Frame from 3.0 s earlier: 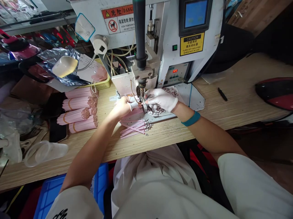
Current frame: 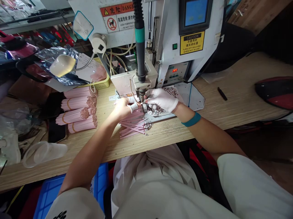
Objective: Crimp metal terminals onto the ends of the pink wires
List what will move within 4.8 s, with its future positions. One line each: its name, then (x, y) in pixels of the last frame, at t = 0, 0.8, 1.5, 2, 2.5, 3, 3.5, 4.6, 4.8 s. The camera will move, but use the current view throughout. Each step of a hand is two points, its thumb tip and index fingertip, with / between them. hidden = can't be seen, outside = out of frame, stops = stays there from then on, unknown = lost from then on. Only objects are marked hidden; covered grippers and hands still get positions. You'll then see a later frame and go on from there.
bunch of pink wires: hidden hidden hidden hidden hidden hidden hidden (96, 109) (105, 118)
left hand: (142, 105)/(138, 109) (136, 107)/(134, 109) unknown
right hand: (145, 102)/(145, 98) (151, 96)/(150, 93) (154, 94)/(151, 95) (154, 96)/(151, 96) (155, 95)/(152, 95) (156, 95)/(152, 95) (157, 92)/(154, 93) (132, 119)/(132, 119) (127, 120)/(126, 118)

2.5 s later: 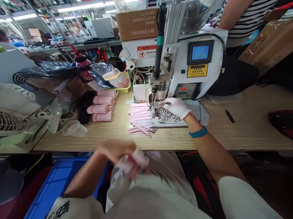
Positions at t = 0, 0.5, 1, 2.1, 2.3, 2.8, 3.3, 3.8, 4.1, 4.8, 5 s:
bunch of pink wires: hidden hidden hidden (120, 104) (124, 112) (133, 123) (134, 122) (140, 114) (139, 114) (132, 119) (133, 120)
left hand: (146, 167)/(148, 159) (147, 128)/(145, 126) (145, 115)/(145, 117) (123, 102)/(125, 101) (126, 108)/(126, 107) (129, 118)/(131, 120) (136, 120)/(140, 123) (139, 118)/(136, 116) (137, 118)/(134, 117) (137, 120)/(140, 120) (138, 123)/(142, 122)
right hand: (164, 105)/(162, 105) (165, 105)/(162, 105) (166, 103)/(163, 103) (142, 120)/(142, 121) (139, 118)/(138, 117) (142, 128)/(140, 132) (137, 131)/(132, 129) (154, 131)/(147, 128) (155, 126)/(148, 125) (137, 120)/(139, 122) (139, 120)/(141, 123)

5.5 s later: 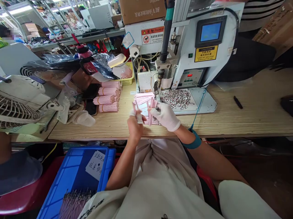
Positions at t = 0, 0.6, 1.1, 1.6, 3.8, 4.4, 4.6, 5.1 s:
bunch of pink wires: (136, 108) (143, 108) (117, 110) (137, 104) (126, 87) (129, 89) (127, 90) (127, 95)
left hand: (138, 109)/(140, 112) (147, 110)/(150, 109) (125, 108)/(128, 111) (143, 108)/(142, 102) (134, 90)/(131, 94) (142, 93)/(139, 100) (138, 91)/(135, 97) (137, 95)/(137, 101)
right hand: (149, 108)/(150, 111) (150, 108)/(150, 109) (163, 101)/(162, 104) (155, 113)/(152, 108) (147, 102)/(146, 104) (144, 97)/(144, 105) (145, 99)/(146, 103) (146, 101)/(148, 106)

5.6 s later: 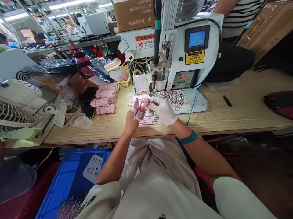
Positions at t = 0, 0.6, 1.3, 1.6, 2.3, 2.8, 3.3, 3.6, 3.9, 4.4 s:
bunch of pink wires: (138, 107) (127, 104) (126, 102) (130, 101) (118, 95) (109, 95) (131, 103) (111, 102) (125, 101) (131, 105)
few pink wires with terminals: hidden hidden hidden hidden (133, 107) (138, 109) (142, 107) (147, 105) (141, 113) (140, 118)
left hand: (141, 106)/(144, 108) (131, 100)/(134, 107) (137, 104)/(135, 104) (131, 102)/(132, 103) (128, 95)/(129, 100) (112, 100)/(114, 100) (138, 103)/(137, 109) (124, 100)/(123, 103) (134, 103)/(135, 107) (139, 105)/(141, 109)
right hand: (146, 103)/(147, 104) (141, 116)/(139, 113) (145, 113)/(141, 116) (145, 112)/(141, 113) (133, 99)/(131, 101) (141, 100)/(139, 102) unknown

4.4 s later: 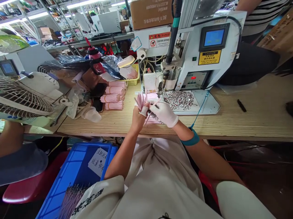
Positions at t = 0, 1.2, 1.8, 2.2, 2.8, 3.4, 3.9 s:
bunch of pink wires: (141, 102) (126, 106) (124, 114) (122, 109) (132, 114) (122, 111) (145, 103)
few pink wires with terminals: (148, 116) (158, 105) (145, 108) hidden hidden hidden hidden
left hand: (148, 102)/(149, 107) (135, 108)/(135, 111) (131, 114)/(128, 114) (130, 107)/(130, 111) (137, 113)/(138, 115) (131, 109)/(130, 107) (145, 105)/(144, 105)
right hand: (149, 105)/(148, 109) (157, 103)/(157, 96) (150, 103)/(147, 103) (144, 106)/(142, 106) (146, 117)/(146, 122) (142, 111)/(140, 112) (154, 110)/(150, 109)

